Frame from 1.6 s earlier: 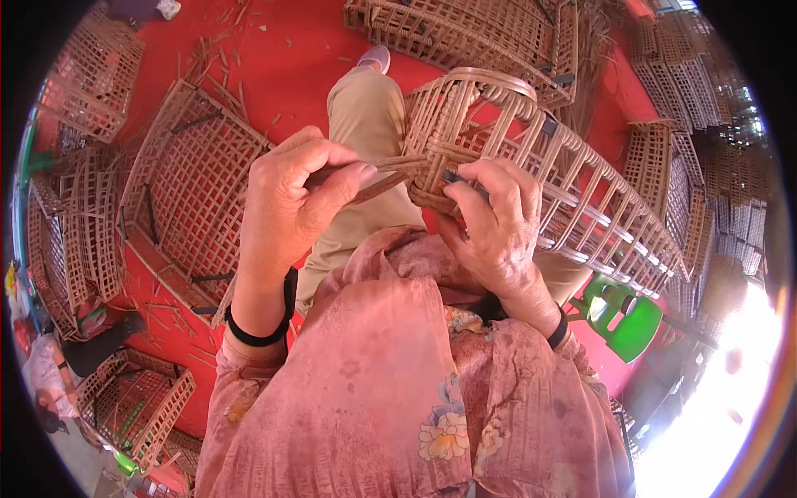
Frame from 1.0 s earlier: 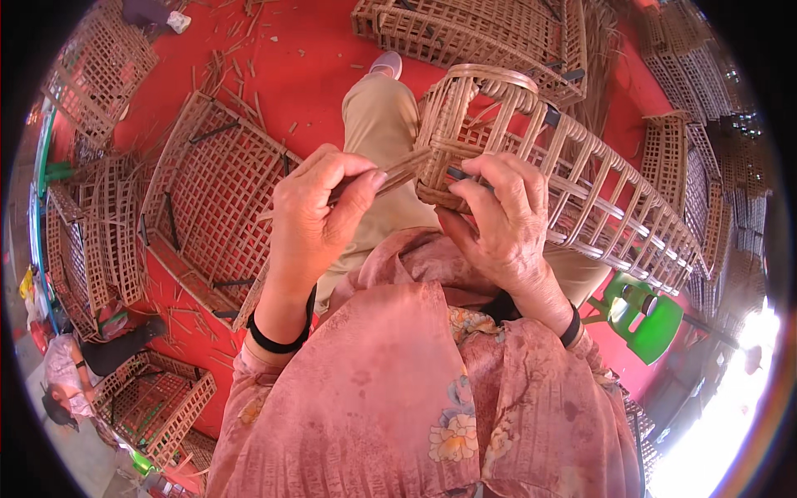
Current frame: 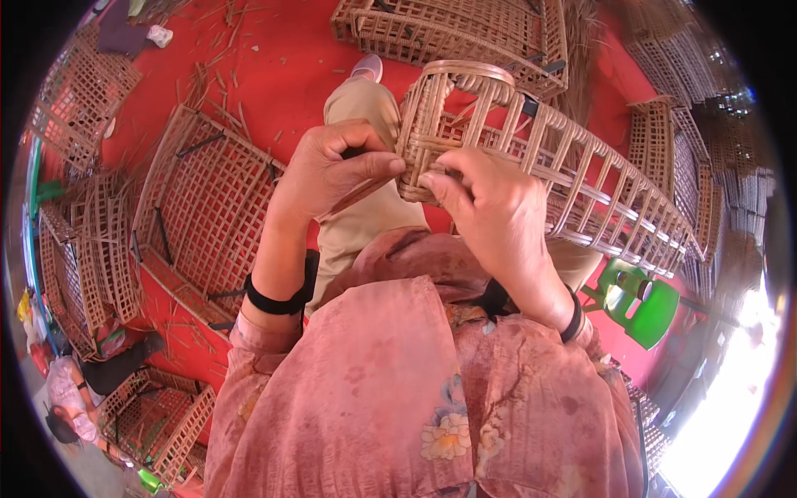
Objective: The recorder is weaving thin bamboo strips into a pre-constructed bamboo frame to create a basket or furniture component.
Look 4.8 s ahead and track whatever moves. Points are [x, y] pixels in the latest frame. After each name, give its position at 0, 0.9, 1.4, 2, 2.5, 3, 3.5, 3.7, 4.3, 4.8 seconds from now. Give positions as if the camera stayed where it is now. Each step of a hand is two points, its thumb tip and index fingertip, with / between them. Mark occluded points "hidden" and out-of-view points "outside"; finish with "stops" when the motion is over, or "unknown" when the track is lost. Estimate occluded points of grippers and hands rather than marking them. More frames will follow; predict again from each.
woven bamboo basket frame: [545, 162] [568, 177] [582, 181] [581, 182] [583, 189] [595, 194] [600, 198] [600, 195] [609, 199] [608, 191]
pair of thin bamboo strips: [367, 189] [456, 180] [560, 212] [521, 192] [555, 208] [586, 219] [593, 217] [595, 219] [627, 230] [622, 219]
left hand: [401, 164]/[390, 164] [450, 190]/[455, 169] [530, 208]/[540, 186] [511, 193]/[510, 177] [546, 215]/[551, 199] [582, 209]/[590, 201] [585, 217]/[592, 208] [589, 216]/[593, 209] [612, 225]/[623, 225] [619, 221]/[621, 207]
right hand: [435, 181]/[450, 167] [485, 192]/[495, 189] [592, 227]/[590, 234] [540, 202]/[542, 206] [579, 219]/[576, 221] [594, 225]/[596, 229] [617, 229]/[609, 216] [614, 228]/[605, 216] [631, 237]/[640, 248] [637, 235]/[630, 241]

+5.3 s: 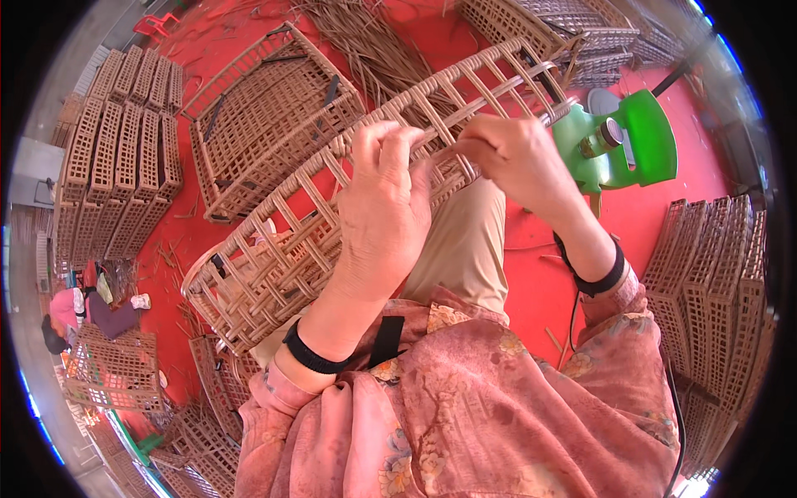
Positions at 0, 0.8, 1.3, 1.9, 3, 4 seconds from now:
woven bamboo basket frame: [361, 181] [360, 159] [377, 147] [383, 143] [370, 171] [387, 139]
pair of thin bamboo strips: [442, 153] [465, 128] [530, 91] [486, 73] [476, 151] [561, 94]
left hand: [424, 166]/[413, 143] [465, 137]/[456, 118] [507, 94]/[500, 86] [487, 88]/[486, 104] [468, 159]/[459, 159] [548, 103]/[543, 96]
right hand: [464, 145]/[470, 143] [479, 130]/[486, 148] [564, 73]/[558, 74] [511, 108]/[521, 112] [497, 143]/[498, 128] [578, 91]/[579, 80]

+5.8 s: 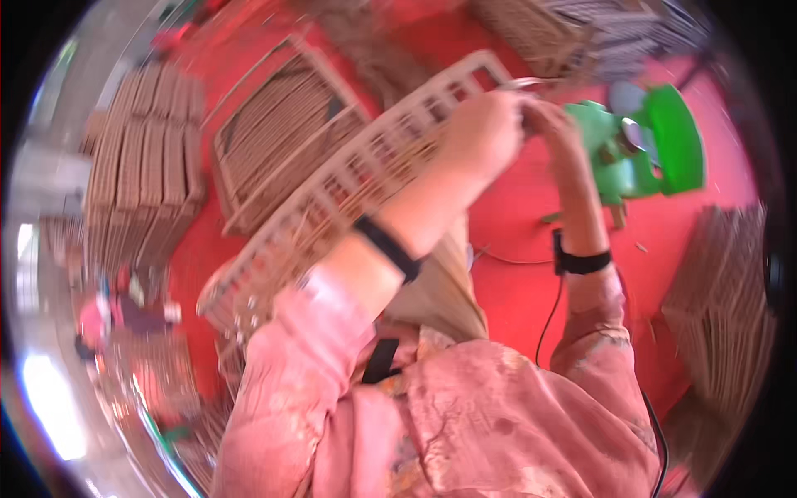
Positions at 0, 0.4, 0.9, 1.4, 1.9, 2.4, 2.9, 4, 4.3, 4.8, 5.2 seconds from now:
woven bamboo basket frame: [355, 187] [338, 232] [338, 232] [308, 257] [248, 310] [250, 331] [235, 328] [265, 296] [268, 292] [274, 291] [273, 287]
pair of thin bamboo strips: hidden [211, 294] [211, 294] [222, 294] [167, 384] [231, 359] [260, 353] [222, 359] [217, 356] [223, 351] [216, 351]
left hand: [506, 124]/[508, 115] [467, 227]/[462, 198] [258, 328]/[232, 319] [222, 313]/[216, 302] [153, 399]/[169, 394] [190, 457]/[195, 456] [201, 459]/[202, 455] [234, 330]/[231, 326] [239, 332]/[234, 330] [244, 331]/[243, 329] [235, 324]/[235, 326]
right hand: [532, 104]/[516, 103] [596, 107]/[585, 101] [660, 102]/[661, 103] [311, 198]/[299, 181] [213, 332]/[205, 317] [216, 347]/[213, 327] [183, 295]/[184, 283] [250, 307]/[253, 300] [255, 309]/[258, 301] stops

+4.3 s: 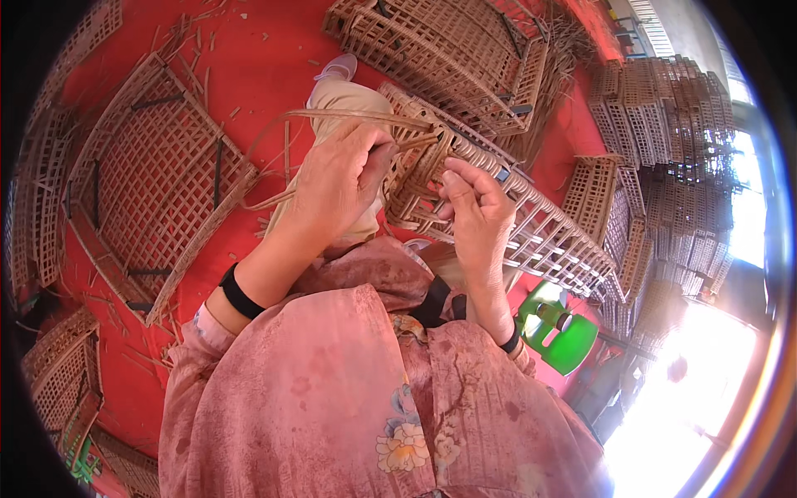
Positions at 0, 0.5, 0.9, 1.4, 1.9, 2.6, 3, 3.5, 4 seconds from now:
woven bamboo basket frame: [511, 212] [510, 215] [513, 213] [518, 220] [520, 216] [531, 219] [535, 223] [529, 222] [529, 224]
pair of thin bamboo strips: [293, 116] [316, 126] [308, 112] [289, 125] [514, 202] [468, 187] [535, 225] [514, 201] [536, 218]
left hand: [387, 151]/[386, 141] [396, 161]/[390, 153] [417, 152]/[399, 144] [425, 152]/[415, 143] [490, 186]/[490, 177] [452, 179]/[457, 171] [511, 210]/[527, 198] [499, 199]/[509, 185] [518, 213]/[529, 200]
right hand: [450, 175]/[446, 166] [443, 178]/[443, 167] [440, 178]/[438, 170] [445, 164]/[445, 180] [532, 209]/[521, 223] [472, 193]/[473, 204] [542, 234]/[531, 229] [512, 211]/[506, 210] [539, 228]/[531, 230]

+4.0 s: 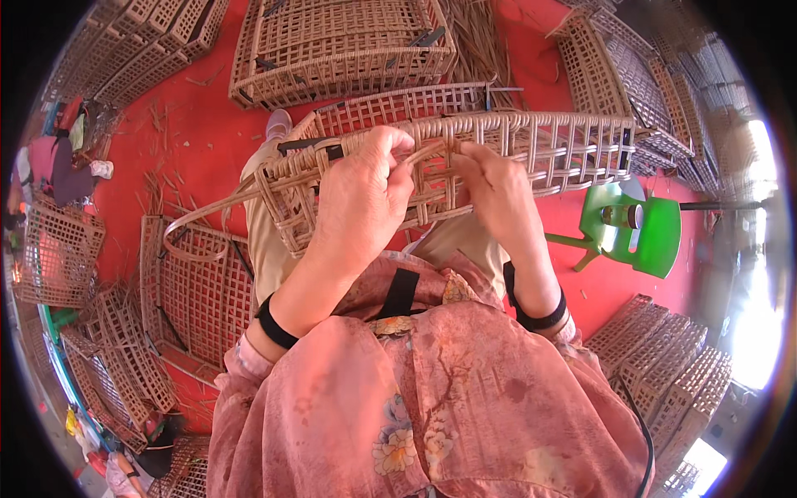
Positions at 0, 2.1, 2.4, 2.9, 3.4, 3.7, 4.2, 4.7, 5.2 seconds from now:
woven bamboo basket frame: [442, 159] [477, 151] [480, 147] [481, 142] [493, 145] [486, 140] [509, 143] [497, 138] [506, 136]
pair of thin bamboo strips: [427, 152] [535, 138] [503, 125] [518, 125] [552, 121] [553, 120] [599, 123] [580, 116] [587, 120]
left hand: [405, 163]/[403, 142] [528, 134]/[529, 117] [520, 132]/[520, 117] [539, 133]/[537, 121] [571, 131]/[562, 121] [565, 127]/[559, 116] [604, 126]/[599, 112] [584, 121]/[576, 120] [591, 128]/[583, 120]
right hand: [461, 154]/[464, 159] [590, 142]/[580, 138] [560, 138]/[545, 137] [561, 132]/[549, 135] [592, 134]/[576, 140] [578, 127]/[563, 142] [639, 134]/[632, 133] [595, 129]/[587, 127] [603, 118]/[593, 127]

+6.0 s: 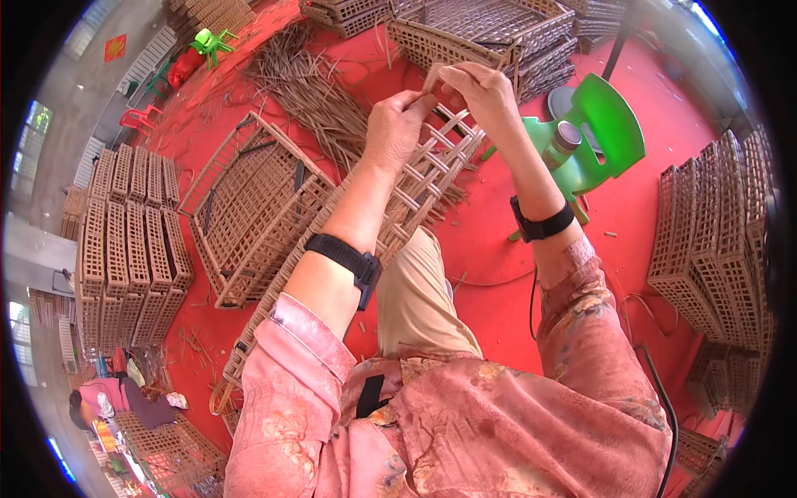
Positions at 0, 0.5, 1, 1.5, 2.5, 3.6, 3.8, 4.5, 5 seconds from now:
woven bamboo basket frame: [355, 224] [355, 220] [355, 219] [344, 261] [311, 292] [282, 319] [266, 328] [255, 328] [248, 304]
pair of thin bamboo strips: [431, 81] [422, 108] [433, 106] [204, 398] [204, 398] hidden hidden hidden hidden
left hand: [432, 98]/[430, 99] [422, 111]/[421, 134] [432, 113]/[422, 114] [459, 170]/[428, 142] [335, 262]/[286, 243] [252, 362]/[231, 348] [247, 364]/[233, 350] [225, 347]/[212, 337] [194, 334]/[185, 317]
right hand: [437, 79]/[441, 74] [443, 110]/[440, 93] [447, 105]/[447, 95] [475, 89]/[462, 72] [479, 67]/[483, 55] [260, 347]/[234, 338] [259, 346]/[239, 338] [223, 341]/[220, 329] [215, 306]/[205, 284]

